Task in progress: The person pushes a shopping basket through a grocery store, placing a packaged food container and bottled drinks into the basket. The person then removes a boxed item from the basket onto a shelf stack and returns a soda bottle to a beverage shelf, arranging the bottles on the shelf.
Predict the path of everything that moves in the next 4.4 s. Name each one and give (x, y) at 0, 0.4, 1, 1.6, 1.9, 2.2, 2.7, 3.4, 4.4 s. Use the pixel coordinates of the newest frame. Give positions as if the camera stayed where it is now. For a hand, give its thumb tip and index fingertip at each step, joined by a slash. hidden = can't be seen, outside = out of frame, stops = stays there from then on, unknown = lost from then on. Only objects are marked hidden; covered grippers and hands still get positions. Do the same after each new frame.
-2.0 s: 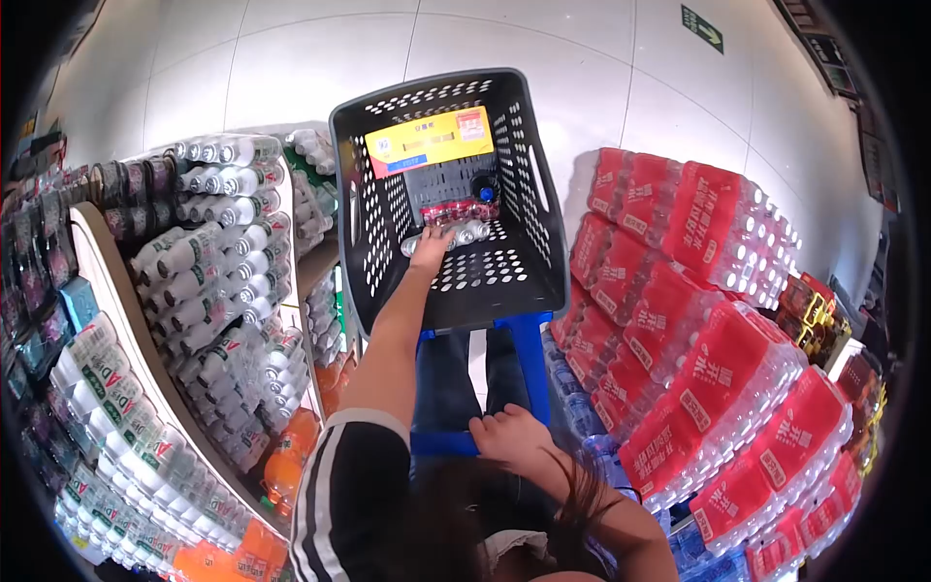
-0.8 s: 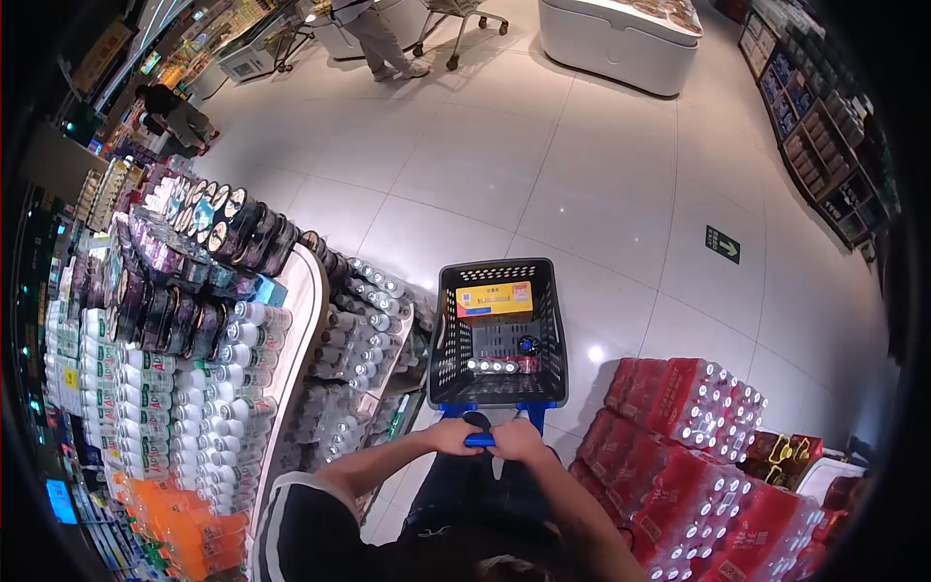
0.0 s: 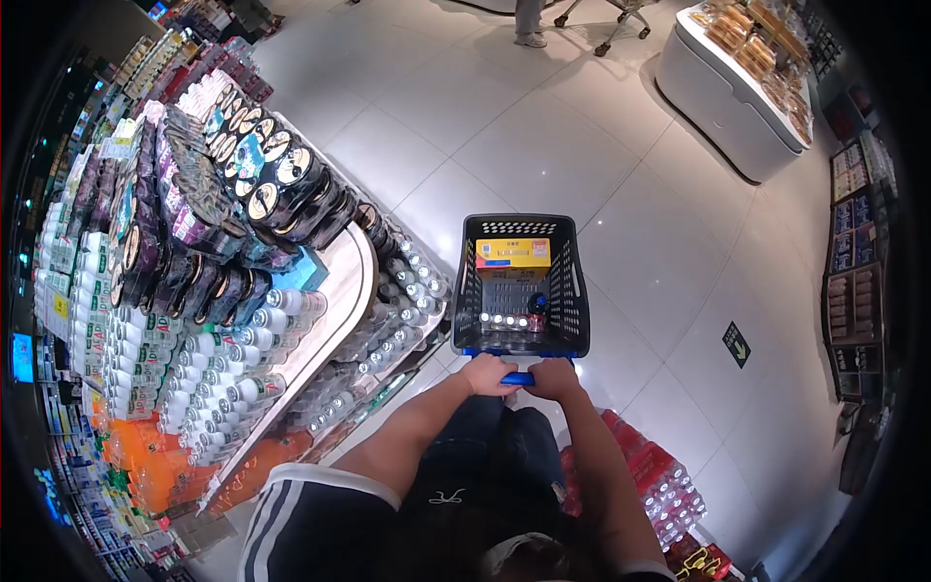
black wheeled shopping basket with blue handle: (519, 288) (513, 220) (486, 137) (438, 76) (415, 54) (395, 46) (358, 39) (319, 38) (276, 40)
yellow yogurt carton box: (512, 255) (502, 209) (476, 153) (437, 111) (413, 93) (392, 83) (363, 79) (329, 71) (289, 68)
shrink-wrapped pack of small white bottles: (503, 320) (504, 268) (490, 196) (453, 135) (432, 110) (415, 96) (382, 82) (342, 73) (300, 66)
left hand: (517, 389)/(509, 376) (526, 307)/(517, 298) (513, 192)/(499, 185) (474, 100)/(462, 102) (445, 69)/(434, 75) (423, 58)/(413, 63) (386, 41)/(377, 46) (341, 36)/(334, 42) (292, 33)/(287, 40)
right hand: (524, 387)/(537, 381) (532, 309)/(543, 300) (520, 195)/(527, 189) (484, 110)/(488, 107) (456, 77)/(458, 75) (432, 61)/(435, 60) (393, 43)/(395, 42) (348, 37)/(351, 36) (298, 36)/(300, 37)

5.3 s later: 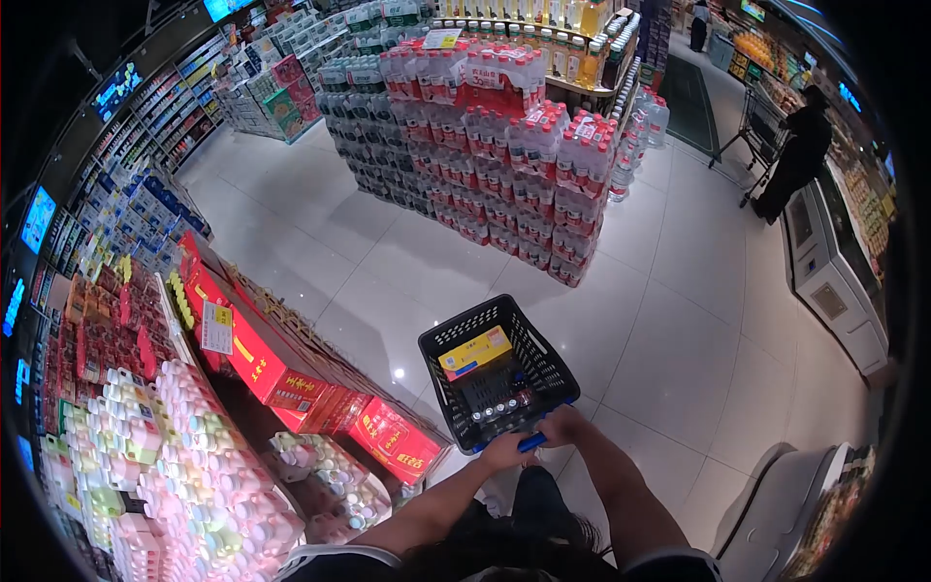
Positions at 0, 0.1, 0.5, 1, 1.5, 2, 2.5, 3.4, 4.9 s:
black wheeled shopping basket with blue handle: (496, 374) (486, 353) (429, 280) (365, 235) (322, 212) (282, 201) (252, 197) (224, 183) (196, 174)
yellow yogurt carton box: (474, 354) (463, 331) (410, 270) (345, 229) (307, 212) (272, 201) (244, 196) (218, 183) (194, 173)
shrink-wrapped pack of small white bottles: (495, 410) (489, 388) (437, 312) (372, 258) (329, 229) (293, 211) (264, 202) (229, 190) (197, 179)
left hand: (536, 452)/(531, 442) (526, 428)/(520, 420) (471, 334)/(463, 336) (410, 258)/(406, 265) (355, 224)/(354, 232) (308, 208)/(307, 219) (269, 201)/(267, 211) (234, 186)/(234, 191) (199, 179)/(197, 181)
right hand: (541, 446)/(550, 434) (534, 422)/(542, 409) (478, 330)/(485, 322) (415, 257)/(421, 252) (360, 224)/(365, 220) (313, 206)/(316, 203) (272, 200)/(277, 197) (238, 186)/(243, 184) (201, 179)/(205, 177)

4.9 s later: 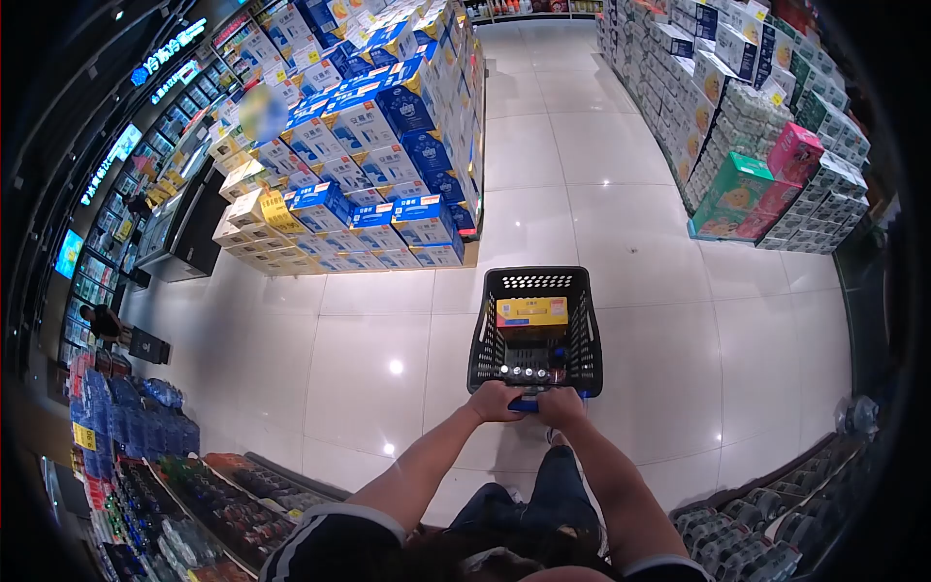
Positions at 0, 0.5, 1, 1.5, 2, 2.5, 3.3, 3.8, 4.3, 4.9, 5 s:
black wheeled shopping basket with blue handle: (535, 333) (539, 266) (543, 209) (545, 169) (542, 139) (537, 112) (533, 89) (528, 75) (525, 63) (522, 51) (521, 49)
yellow yogurt carton box: (531, 314) (538, 245) (540, 193) (541, 162) (539, 129) (534, 106) (528, 86) (524, 71) (521, 60) (518, 48) (517, 47)
shrink-wrapped pack of small white bottles: (524, 372) (528, 311) (534, 257) (536, 218) (537, 184) (534, 154) (530, 127) (526, 109) (523, 93) (520, 77) (520, 76)
left hand: (525, 412)/(518, 398) (528, 307)/(521, 291) (536, 220)/(531, 209) (539, 161)/(534, 155) (537, 123)/(532, 119) (534, 91)/(528, 88) (528, 65)/(524, 64) (523, 50)/(518, 50) (518, 39)/(515, 38) (515, 26)/(512, 26) (514, 25)/(511, 25)
right hand: (533, 411)/(546, 408) (536, 307)/(547, 305) (545, 221)/(555, 220) (547, 167)/(555, 167) (544, 125)/(551, 127) (541, 92)/(546, 94) (534, 69)/(538, 69) (528, 54)/(532, 55) (523, 41)/(527, 41) (520, 30)/(523, 30) (520, 28)/(523, 29)

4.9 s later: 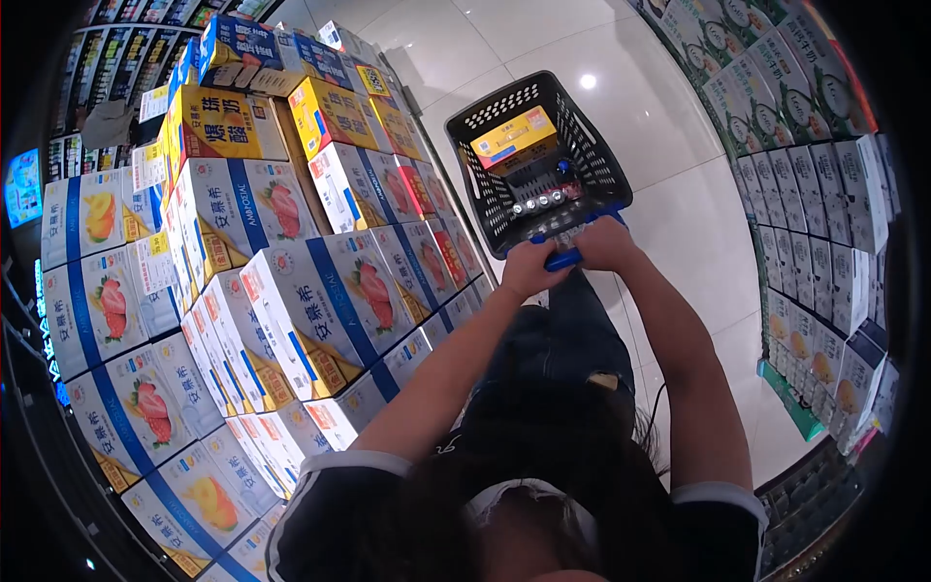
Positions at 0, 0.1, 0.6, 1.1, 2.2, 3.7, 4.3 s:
black wheeled shopping basket with blue handle: (537, 166) (527, 150) (491, 94) (379, 10) stops
yellow yogurt carton box: (514, 140) (507, 130) (478, 87) (469, 68) (490, 90) (228, 59) (229, 81)
shrink-wrapped pack of small white bottles: (538, 201) (530, 187) (495, 132) (392, 46) stops
left hand: (568, 268)/(553, 256) (559, 245)/(543, 234) (525, 166)/(518, 165) (466, 107)/(463, 119) (493, 101)/(488, 105) (197, 65)/(209, 74) (198, 99)/(209, 107)
right hand: (583, 259)/(590, 250) (574, 238)/(581, 229) (542, 177)/(547, 161) outside outside (248, 81)/(268, 62) (245, 115)/(253, 93)

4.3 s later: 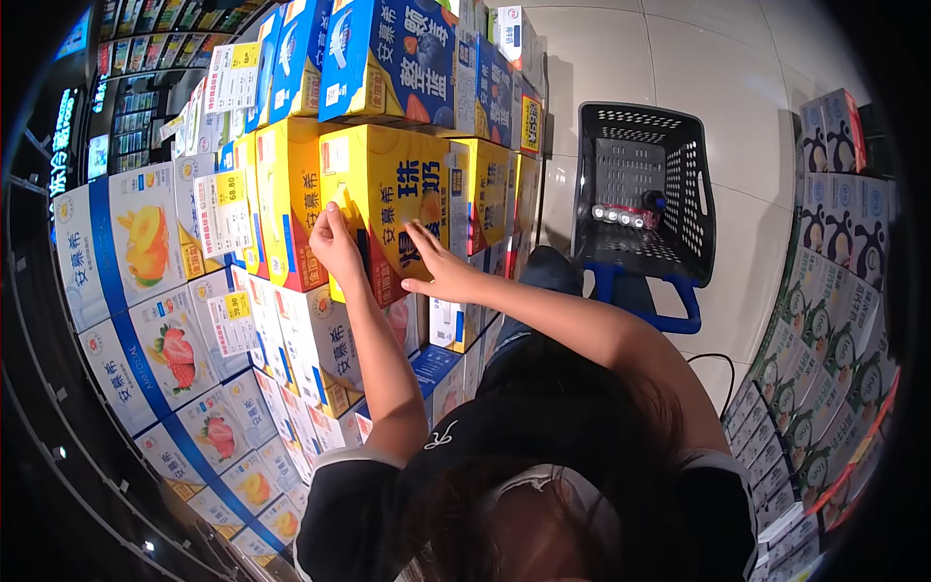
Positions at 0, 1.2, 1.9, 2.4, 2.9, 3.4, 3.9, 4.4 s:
black wheeled shopping basket with blue handle: (643, 201) (643, 201) (643, 201) (643, 201) (631, 175) (643, 174) (643, 147) (634, 75)
shrink-wrapped pack of small white bottles: (618, 217) (618, 217) (618, 217) (618, 217) (618, 217) (620, 216) (631, 195) (626, 99)
left hand: (326, 204)/(343, 227) (284, 212)/(334, 214) (296, 204)/(337, 204) (320, 201)/(344, 203) (374, 197)/(335, 168) (393, 194)/(337, 166) (660, 249)/(653, 239) (654, 152)/(648, 148)
right hand: (404, 287)/(413, 222) (412, 246)/(442, 206) (412, 242)/(436, 200) (512, 241)/(522, 204) (616, 265)/(628, 263) (647, 286)/(658, 271) (648, 254)/(660, 241) (648, 156)/(656, 147)

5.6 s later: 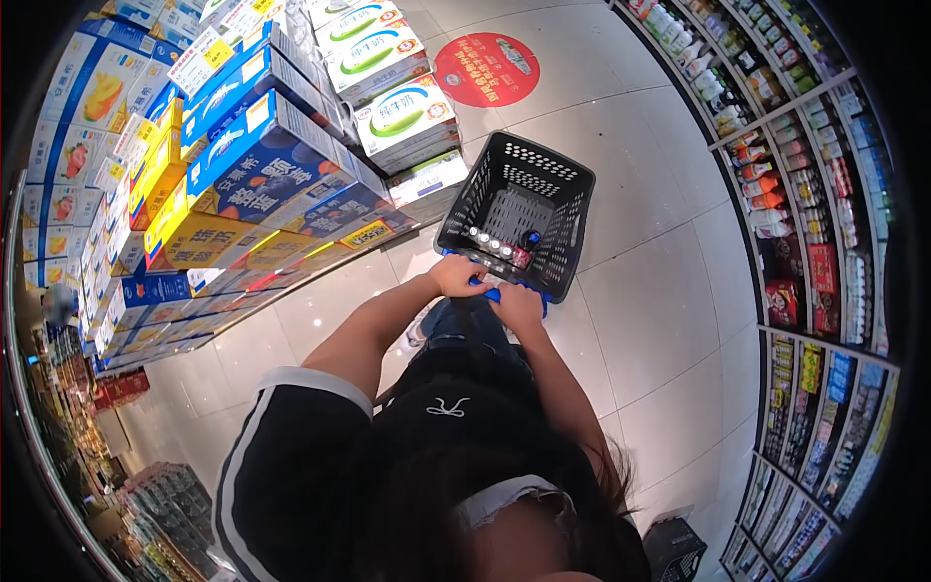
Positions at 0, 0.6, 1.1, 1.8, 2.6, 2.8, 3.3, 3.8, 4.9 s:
black wheeled shopping basket with blue handle: (516, 217) (556, 169) (601, 145) (639, 180) (575, 292) (547, 299) (458, 315) (351, 333) (216, 384)
shrink-wrapped pack of small white bottles: (490, 243) (532, 201) (574, 183) (637, 206) (585, 268) (559, 278) (480, 292) (383, 305) (233, 375)
left hand: (488, 289)/(472, 282) (578, 246)/(559, 244) (657, 198)/(634, 202) (709, 211)/(695, 232) (665, 278)/(656, 287) (637, 292)/(630, 303) (538, 299)/(538, 312) (416, 314)/(419, 324) (227, 361)/(239, 365)
right hand: (492, 301)/(501, 294) (578, 258)/(583, 252) (648, 215)/(644, 208) (703, 226)/(693, 223) (654, 263)/(647, 261) (639, 277)/(628, 275) (548, 285)/(539, 277) (424, 298)/(419, 290) (236, 358)/(235, 350)

